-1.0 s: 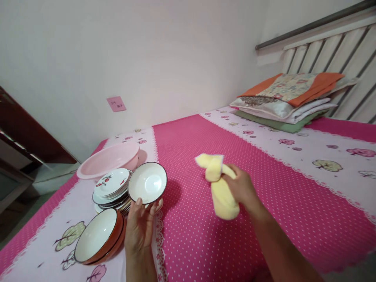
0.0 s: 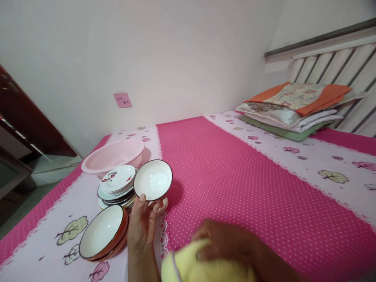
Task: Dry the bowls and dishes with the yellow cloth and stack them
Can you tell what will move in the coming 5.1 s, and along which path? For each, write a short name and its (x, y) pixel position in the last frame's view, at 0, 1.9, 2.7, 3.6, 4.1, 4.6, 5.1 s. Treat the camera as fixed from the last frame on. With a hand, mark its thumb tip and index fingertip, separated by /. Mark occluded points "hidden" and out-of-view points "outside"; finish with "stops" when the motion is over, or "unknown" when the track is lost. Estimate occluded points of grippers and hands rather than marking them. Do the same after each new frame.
yellow cloth: (197, 265) hidden (196, 231) (194, 229) (195, 228) (195, 230) (207, 241)
red bowl with white inside: (153, 181) (225, 160) stops
orange bowl with white inside: (103, 232) (103, 232) (103, 232) (101, 233) (103, 226) (106, 217) (190, 179)
left hand: (146, 193)/(145, 189) (227, 172)/(225, 171) unknown

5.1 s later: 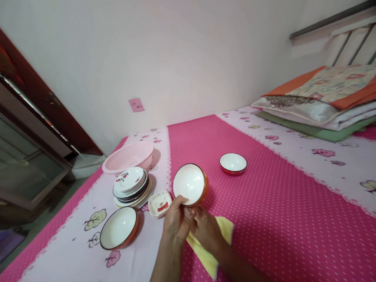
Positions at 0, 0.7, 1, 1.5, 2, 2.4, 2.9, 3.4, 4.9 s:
yellow cloth: (209, 246) (212, 237) (219, 211) (221, 205) (229, 204) (224, 198) (228, 196) (207, 218) (218, 217)
orange bowl with white inside: (190, 185) (176, 199) (172, 198) (170, 198) (169, 198) (171, 198) (170, 198) (161, 197) (168, 198)
left hand: (190, 198)/(187, 196) (160, 195)/(162, 188) (156, 195)/(158, 188) (156, 196)/(158, 188) (156, 196)/(158, 190) (158, 196)/(159, 189) (156, 196)/(157, 189) (147, 198)/(148, 188) (155, 197)/(155, 189)
right hand: (193, 218)/(189, 212) (201, 204)/(198, 199) (219, 192)/(219, 187) (220, 201)/(217, 200) (238, 181)/(239, 176) (232, 182)/(230, 170) (238, 179)/(238, 162) (220, 199)/(224, 203) (232, 202)/(234, 195)

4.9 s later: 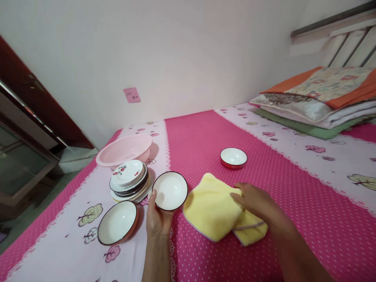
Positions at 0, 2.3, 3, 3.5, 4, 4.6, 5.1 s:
yellow cloth: (219, 209) hidden hidden (207, 214) (213, 225) (229, 216) (217, 186)
orange bowl with white inside: (170, 191) (204, 200) (205, 202) (189, 197) (199, 196) (197, 204) (196, 209)
left hand: (157, 190)/(157, 182) (207, 205)/(197, 186) (202, 199)/(197, 188) (189, 190)/(189, 188) (198, 197)/(191, 190) (193, 196)/(187, 189) (202, 201)/(195, 191)

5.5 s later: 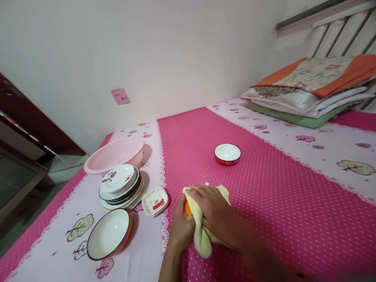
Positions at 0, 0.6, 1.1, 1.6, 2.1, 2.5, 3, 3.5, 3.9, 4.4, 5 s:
yellow cloth: (203, 219) (210, 222) (211, 229) (208, 228) (207, 232) (210, 238) (209, 233) (199, 225) (201, 229) (209, 223) (199, 225)
orange bowl with white inside: (189, 210) (190, 215) (190, 217) (188, 215) (186, 215) (192, 217) (189, 213) (184, 202) (187, 197) (190, 207) (183, 198)
left hand: (199, 210)/(196, 194) (198, 215)/(189, 192) (194, 221)/(185, 187) (192, 220)/(180, 186) (190, 219)/(179, 187) (195, 225)/(187, 187) (191, 220)/(182, 185) (182, 203)/(167, 181) (184, 198)/(171, 185) (194, 210)/(184, 184) (180, 204)/(161, 182)
right hand: (201, 207)/(186, 194) (196, 205)/(193, 208) (195, 208)/(190, 211) (196, 207)/(190, 207) (199, 220)/(185, 203) (197, 218)/(187, 214) (198, 209)/(185, 193) (192, 195)/(188, 189) (191, 195)/(186, 195) (198, 202)/(187, 195) (192, 196)/(187, 189)

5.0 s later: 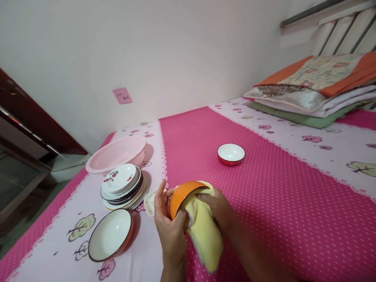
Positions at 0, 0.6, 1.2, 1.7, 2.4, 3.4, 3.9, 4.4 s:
yellow cloth: (204, 227) (214, 229) (195, 230) (214, 231) (197, 227) (214, 201) (220, 204) (228, 212)
orange bowl with white inside: (187, 199) (191, 210) (183, 197) (190, 211) (182, 194) (196, 194) (192, 194) (198, 204)
left hand: (184, 205)/(164, 183) (194, 211)/(189, 189) (176, 201)/(165, 186) (194, 209)/(190, 191) (173, 196)/(169, 185) (196, 195)/(185, 188) (190, 193)/(186, 186) (188, 193)/(187, 191)
right hand: (196, 197)/(190, 189) (199, 203)/(190, 195) (191, 200)/(185, 196) (203, 206)/(192, 198) (191, 196)/(189, 192) (198, 198)/(193, 185) (195, 212)/(188, 213) (216, 186)/(214, 188)

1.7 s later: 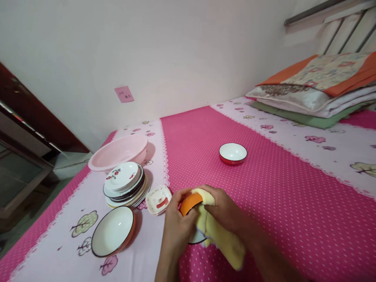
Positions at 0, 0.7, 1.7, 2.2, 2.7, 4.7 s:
yellow cloth: (216, 229) (199, 225) (215, 199) (222, 202) (230, 211) (197, 228)
orange bowl with white inside: (192, 209) (183, 192) (198, 192) (194, 192) (200, 203) (188, 195)
left hand: (196, 207)/(192, 190) (175, 194)/(171, 183) (198, 193)/(186, 186) (192, 191)/(188, 185) (190, 192)/(189, 189) (182, 202)/(173, 185)
right hand: (204, 205)/(194, 196) (193, 194)/(190, 191) (200, 196)/(194, 184) (197, 210)/(190, 211) (218, 185)/(216, 186) (194, 196)/(188, 192)

